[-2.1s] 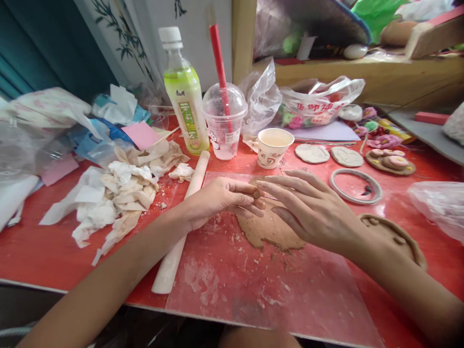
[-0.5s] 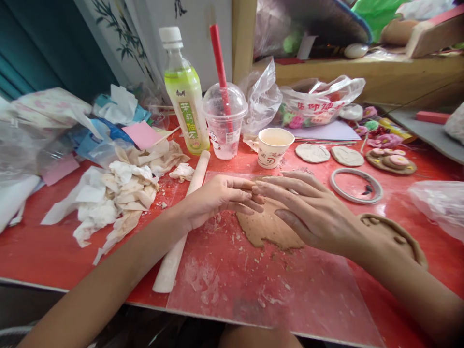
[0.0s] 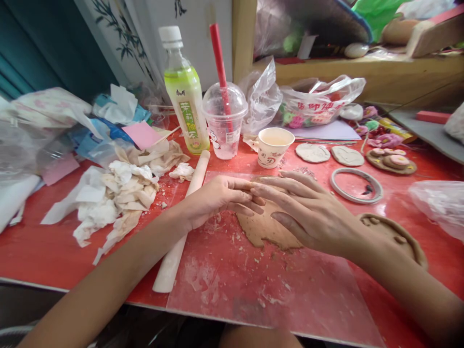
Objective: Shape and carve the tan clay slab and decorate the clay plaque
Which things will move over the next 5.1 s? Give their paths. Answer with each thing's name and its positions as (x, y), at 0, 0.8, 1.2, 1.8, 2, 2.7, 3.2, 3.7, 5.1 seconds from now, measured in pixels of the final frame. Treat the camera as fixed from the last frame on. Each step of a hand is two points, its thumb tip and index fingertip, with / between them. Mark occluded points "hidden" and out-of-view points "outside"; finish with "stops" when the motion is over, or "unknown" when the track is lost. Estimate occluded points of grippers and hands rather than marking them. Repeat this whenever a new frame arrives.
left hand: (257, 200)/(269, 196) (257, 200)/(268, 196) (259, 197)/(268, 194) (260, 205)/(267, 191) (262, 201)/(267, 192) (253, 177)/(264, 186) (251, 173)/(261, 185) (253, 176)/(264, 189) (257, 185)/(268, 194)
right hand: (272, 212)/(256, 187) (279, 205)/(260, 188) (279, 205)/(263, 190) (282, 206)/(266, 188) (281, 206)/(266, 189) (273, 213)/(257, 192) (277, 210)/(261, 184) (291, 152)/(288, 131) (284, 158)/(280, 135)

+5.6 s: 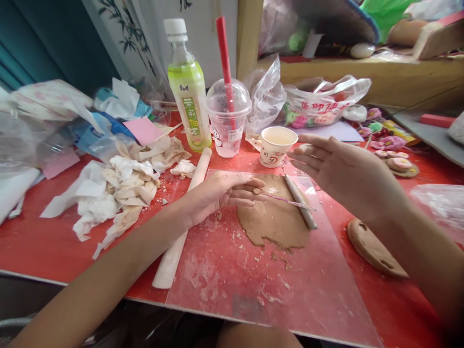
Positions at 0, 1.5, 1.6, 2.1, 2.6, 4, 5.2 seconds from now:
small tan clay piece: (257, 189) (257, 185) (256, 190) (252, 193) (253, 188) (267, 185) (263, 189)
left hand: (256, 176)/(265, 185) (260, 183)/(269, 184) (262, 191)/(269, 187) (265, 201)/(269, 193) (260, 181)/(262, 186) (263, 188)/(269, 162) (265, 184)/(268, 198)
right hand: (328, 141)/(297, 140) (282, 200)/(263, 187) (286, 196)/(265, 181) (290, 189)/(269, 178) (293, 183)/(270, 177) (272, 184)/(255, 194) (275, 181)/(267, 206)

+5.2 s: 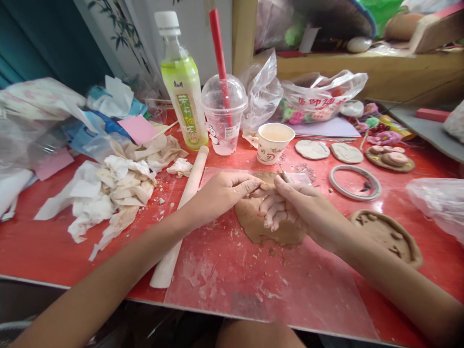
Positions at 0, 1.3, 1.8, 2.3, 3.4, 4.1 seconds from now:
small tan clay piece: (260, 187) (246, 187) hidden hidden hidden (263, 191)
left hand: (262, 181)/(266, 195) (252, 175)/(253, 182) (250, 198)/(265, 199) (246, 198)/(260, 202) (256, 199)/(262, 194) (262, 190)/(262, 190)
right hand: (272, 178)/(264, 203) (278, 171)/(258, 201) (292, 161)/(278, 183) (296, 157)/(281, 179) (300, 156)/(286, 176) (265, 191)/(256, 199)

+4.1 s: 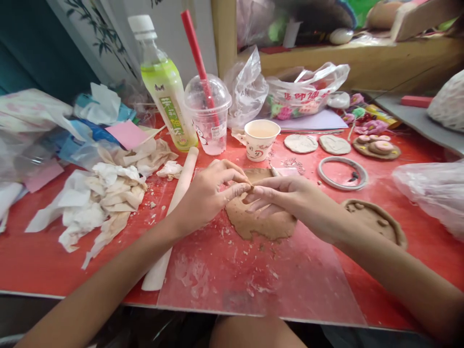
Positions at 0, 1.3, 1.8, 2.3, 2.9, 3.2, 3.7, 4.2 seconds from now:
small tan clay piece: (249, 189) (247, 185) (248, 176) (253, 189) (252, 187) (244, 184) stops
left hand: (248, 187)/(249, 188) (249, 191)/(252, 188) (241, 180)/(250, 177) (251, 190)/(254, 187) (252, 190)/(255, 188) (245, 188)/(250, 184) (240, 182)/(248, 180) (242, 183)/(250, 186)
right hand: (250, 188)/(243, 197) (256, 180)/(239, 185) (255, 184)/(247, 178) (255, 185)/(242, 176) (259, 177)/(245, 178) (289, 149)/(272, 161) (274, 121)/(264, 126) (274, 122)/(264, 124)

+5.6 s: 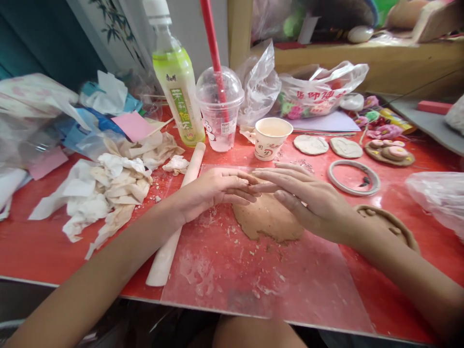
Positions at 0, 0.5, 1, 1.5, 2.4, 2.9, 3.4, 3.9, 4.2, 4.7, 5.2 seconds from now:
left hand: (255, 185)/(264, 184) (252, 184)/(263, 187) (253, 185)/(263, 186) (249, 171)/(259, 184) (256, 176)/(267, 186) (254, 175)/(263, 187) (253, 174)/(263, 186) (255, 178)/(264, 187) stops
right hand: (277, 196)/(250, 176) (282, 192)/(256, 179) (280, 197)/(256, 184) (276, 199)/(258, 188) (270, 204)/(253, 190) (281, 200)/(259, 190) (280, 201)/(257, 185) (277, 200)/(252, 186) (280, 203)/(255, 194) (282, 202)/(258, 191) (279, 200)/(258, 188)

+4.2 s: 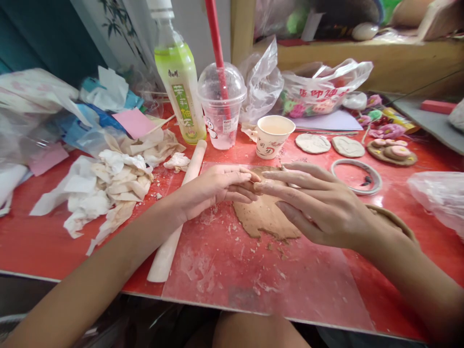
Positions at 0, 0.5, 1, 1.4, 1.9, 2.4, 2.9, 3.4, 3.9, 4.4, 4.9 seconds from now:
small tan clay piece: (257, 182) (256, 182) (257, 181) (255, 181) (256, 183) (253, 180) (249, 176) (250, 177) (247, 179) (251, 175) (251, 178)
gray metal carving knife: hidden hidden hidden hidden hidden hidden (287, 176) (287, 176) (287, 176) (296, 193) (310, 174)
left hand: (256, 177)/(263, 184) (255, 177)/(266, 183) (257, 178)/(268, 186) (258, 180)/(270, 184) (260, 181)/(264, 182) (262, 175)/(263, 177) (244, 157)/(255, 171) (244, 158)/(255, 171) (256, 179)/(256, 175) (251, 164)/(256, 176) (245, 158)/(257, 174)
right hand: (282, 200)/(256, 191) (284, 200)/(260, 189) (281, 198)/(259, 186) (272, 206)/(252, 189) (280, 202)/(262, 186) (281, 198)/(265, 188) (280, 214)/(258, 207) (281, 217)/(261, 197) (290, 183)/(279, 162) (286, 176)/(304, 191) (304, 170)/(315, 183)

